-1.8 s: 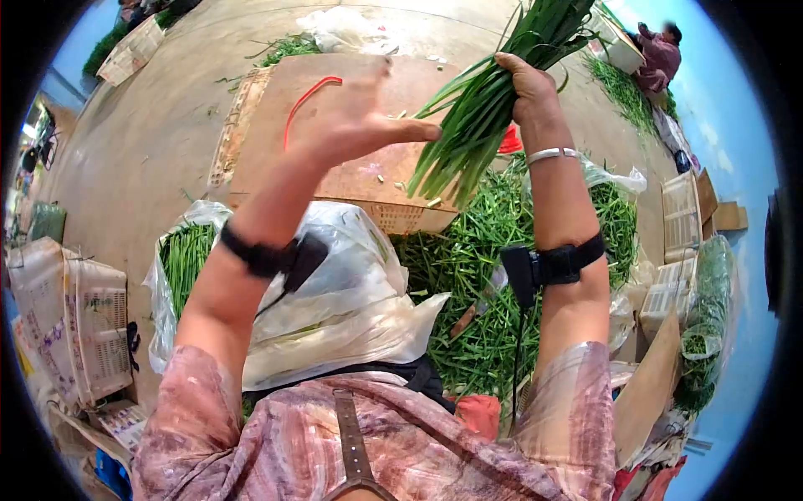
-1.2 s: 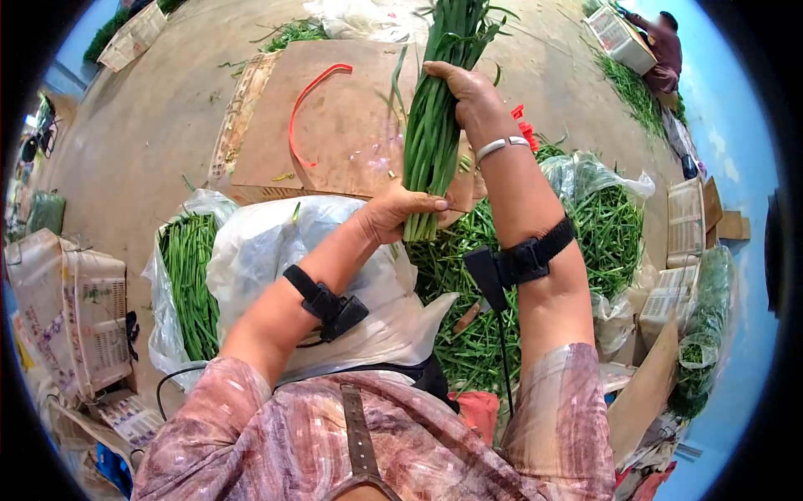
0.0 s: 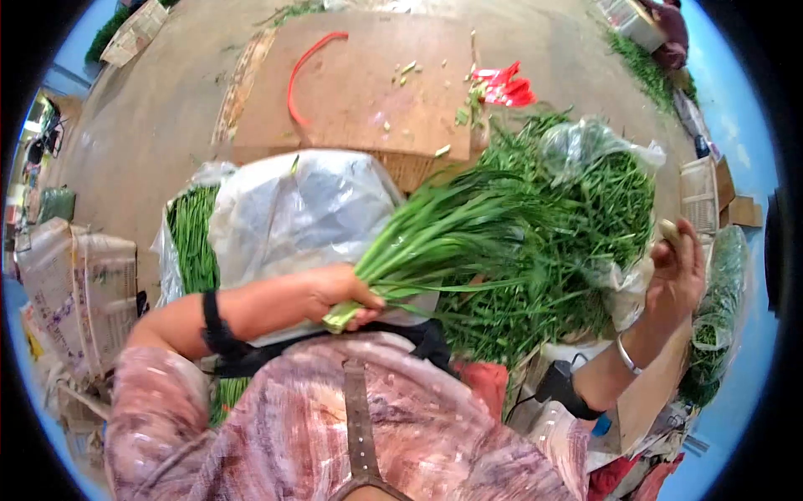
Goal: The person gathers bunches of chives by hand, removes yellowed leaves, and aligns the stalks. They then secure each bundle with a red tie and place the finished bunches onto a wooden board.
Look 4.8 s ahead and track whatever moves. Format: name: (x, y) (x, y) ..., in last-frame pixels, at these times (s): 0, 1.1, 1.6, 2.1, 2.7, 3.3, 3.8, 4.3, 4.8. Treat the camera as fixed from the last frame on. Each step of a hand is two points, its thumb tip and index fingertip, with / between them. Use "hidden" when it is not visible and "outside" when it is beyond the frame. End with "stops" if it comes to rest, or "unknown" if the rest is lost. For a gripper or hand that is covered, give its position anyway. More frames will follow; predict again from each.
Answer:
bunch of green chives: (427, 238) (320, 257) (313, 262) (314, 261) (322, 255) (325, 257) (333, 260) (359, 239) (321, 266)
left hand: (383, 300)/(385, 299) (278, 299)/(311, 307) (272, 305)/(304, 312) (272, 302)/(304, 309) (275, 310)/(298, 312) (285, 291)/(311, 312) (283, 307)/(305, 315) (283, 305)/(300, 321) (281, 308)/(296, 321)
right hand: (685, 236)/(680, 219) (363, 317)/(327, 257) (345, 312)/(326, 284) (331, 236)/(346, 228) (442, 160)/(453, 158) (356, 277)/(347, 255) (436, 192)/(428, 185) (306, 337)/(242, 255) (371, 237)/(362, 221)

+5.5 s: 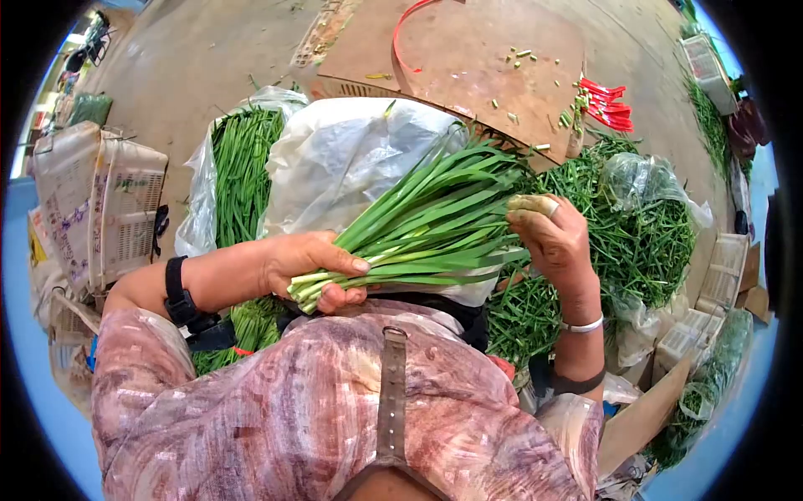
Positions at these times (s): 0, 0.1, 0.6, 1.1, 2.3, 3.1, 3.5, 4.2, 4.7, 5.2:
bunch of green chives: (414, 225) (413, 226) (447, 199) (418, 201) outside outside (331, 9) (223, 49) stops
red tie strip: (398, 25) (398, 25) (398, 25) (398, 25) (414, 27) (392, 52) stops
left hand: (365, 263)/(371, 280) (365, 264)/(376, 277) (367, 260)/(372, 278) (344, 253)/(349, 265) (418, 45)/(413, 40) (412, 14)/outside (349, 8)/outside (239, 138)/(223, 133) (255, 143)/(230, 133) (260, 148)/(249, 134)
right hand: (516, 220)/(518, 215) (537, 214)/(537, 208) (390, 288)/(352, 190) (383, 226)/(360, 186) (438, 10)/outside (414, 36)/outside (419, 33)/outside (391, 21)/outside (374, 20)/outside (381, 17)/outside

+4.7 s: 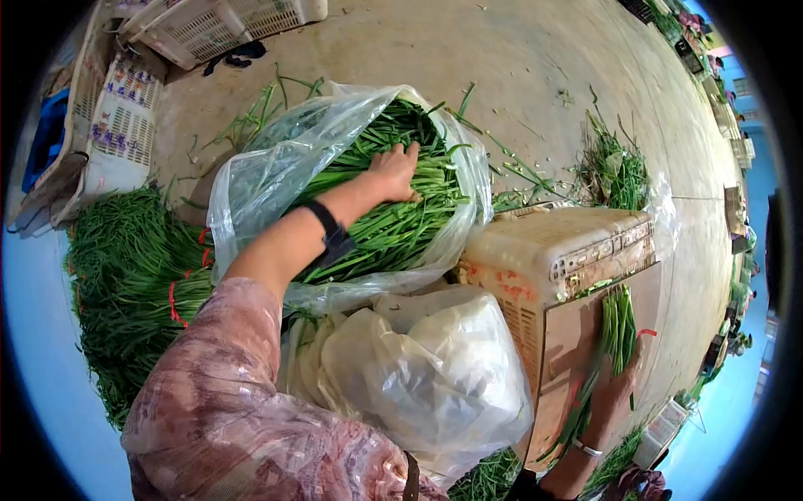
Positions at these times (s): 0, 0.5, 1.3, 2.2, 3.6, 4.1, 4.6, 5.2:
bunch of green chives: hidden (381, 203) (387, 197) (364, 207) (375, 237) (377, 240) (291, 301) (446, 500)
left hand: (417, 196)/(414, 144) (412, 201)/(423, 174) (408, 189)/(415, 167) (402, 230)/(411, 180) (414, 186)/(424, 177) (397, 182)/(414, 174) (384, 245)/(395, 240) (563, 464)/(604, 387)
right hand: (610, 355)/(641, 333) (614, 363)/(639, 341) (610, 339)/(636, 309) (413, 184)/(428, 182) (426, 199)/(434, 191) (421, 204)/(432, 200) (262, 307)/(272, 271) outside/(627, 478)

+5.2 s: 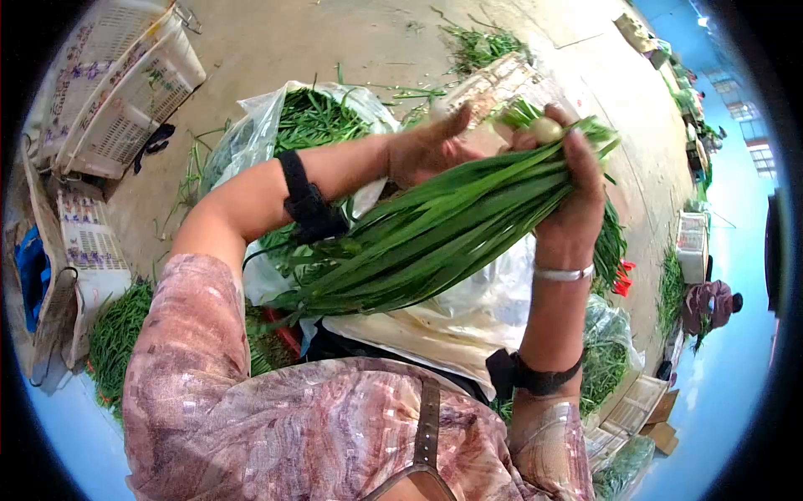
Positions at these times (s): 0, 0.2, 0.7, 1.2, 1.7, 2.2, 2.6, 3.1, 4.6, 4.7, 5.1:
bunch of green chives: (445, 225) (495, 251) (532, 311) (543, 330) (523, 329) (515, 314) (520, 294) (524, 295) (523, 285) (525, 285) (516, 288)
left hand: (466, 114)/(491, 105) (466, 160)/(517, 197) (508, 359)/(506, 365) (497, 365)/(504, 345) (477, 347)/(490, 324) (471, 331)/(487, 309) (489, 289)/(514, 261) (499, 293)/(517, 266) (495, 288)/(511, 265) (494, 287)/(513, 265) (478, 282)/(505, 260)
right hand: (576, 132)/(547, 107) (631, 167)/(617, 151) (602, 241)/(597, 240) (621, 337)/(611, 314) (624, 344)/(621, 342) (575, 339)/(585, 322) (573, 341)/(576, 334) (581, 334)/(580, 330) (597, 342)/(596, 339) (613, 358)/(608, 356) (573, 311)/(569, 304)

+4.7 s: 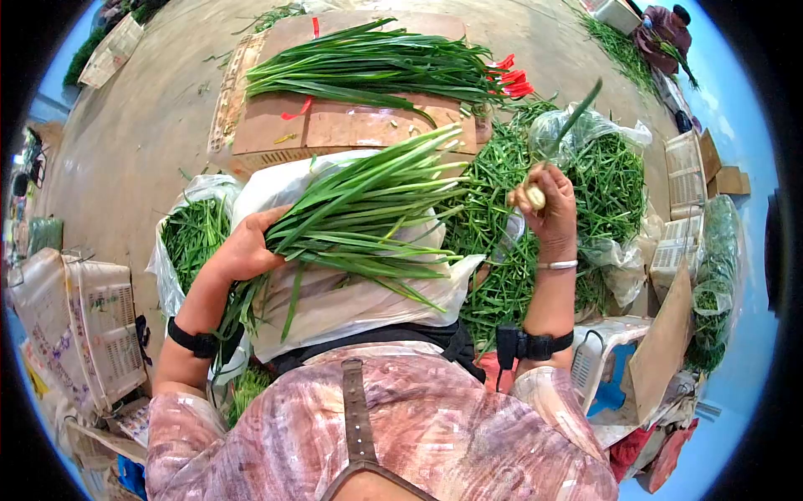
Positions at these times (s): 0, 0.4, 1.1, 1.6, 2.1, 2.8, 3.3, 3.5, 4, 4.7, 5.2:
bunch of green chives: (339, 210) (345, 218) (331, 204) (331, 192) (325, 241) (321, 242) (318, 247) (322, 245) (332, 259) (324, 239) (323, 249)
left hand: (297, 248)/(306, 210) (294, 253)/(302, 211) (282, 253)/(297, 220) (274, 261)/(287, 232) (284, 318)/(327, 300) (290, 313)/(324, 307) (292, 317)/(331, 302) (305, 322)/(336, 295) (317, 325)/(340, 295) (299, 315)/(329, 307) (296, 316)/(334, 295)
right hand: (545, 173)/(535, 177) (431, 174)/(426, 171) (562, 200)/(562, 201) (455, 174)/(453, 176) (555, 209)/(565, 201) (415, 156)/(411, 144) (497, 177)/(496, 165) (427, 141)/(428, 123) (442, 188)/(438, 176) (404, 160)/(396, 159) (571, 206)/(579, 193)

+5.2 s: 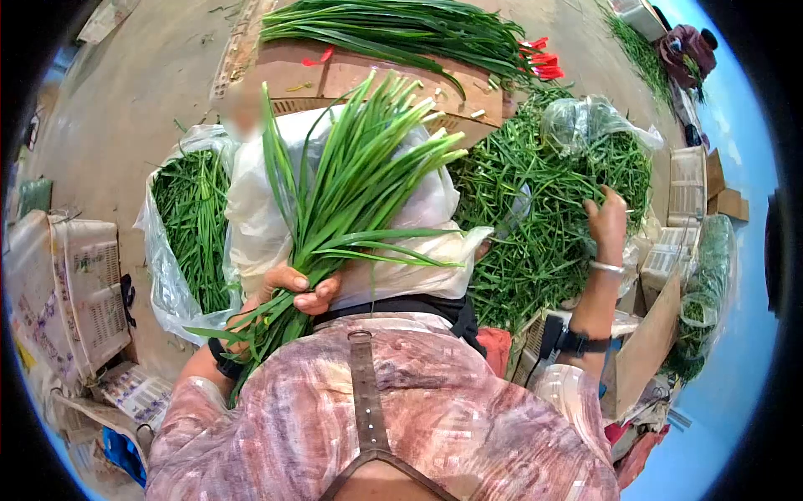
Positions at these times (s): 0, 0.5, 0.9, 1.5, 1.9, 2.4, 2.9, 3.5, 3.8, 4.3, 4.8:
bunch of green chives: (339, 207) (331, 220) (340, 216) (347, 202) (348, 211) (345, 208) (335, 224) (335, 233) (337, 235) (324, 240) (313, 241)
left hand: (303, 280)/(345, 259) (300, 282)/(344, 258) (304, 282)/(348, 260) (267, 257)/(341, 255) (303, 283)/(341, 254) (305, 285)/(340, 265) (320, 292)/(346, 260) (336, 298)/(345, 285) (332, 299)/(340, 284) (310, 297)/(321, 258) (301, 299)/(318, 271)
right hand: (587, 195)/(595, 184) (445, 261)/(449, 247) (479, 248)/(462, 245) (625, 220)/(591, 206) (581, 231)/(573, 224) (580, 222)/(573, 211) (423, 166)/(423, 121) (268, 141)/(235, 147) (272, 103)/(258, 102) (375, 257)/(296, 179) (428, 149)/(425, 135)

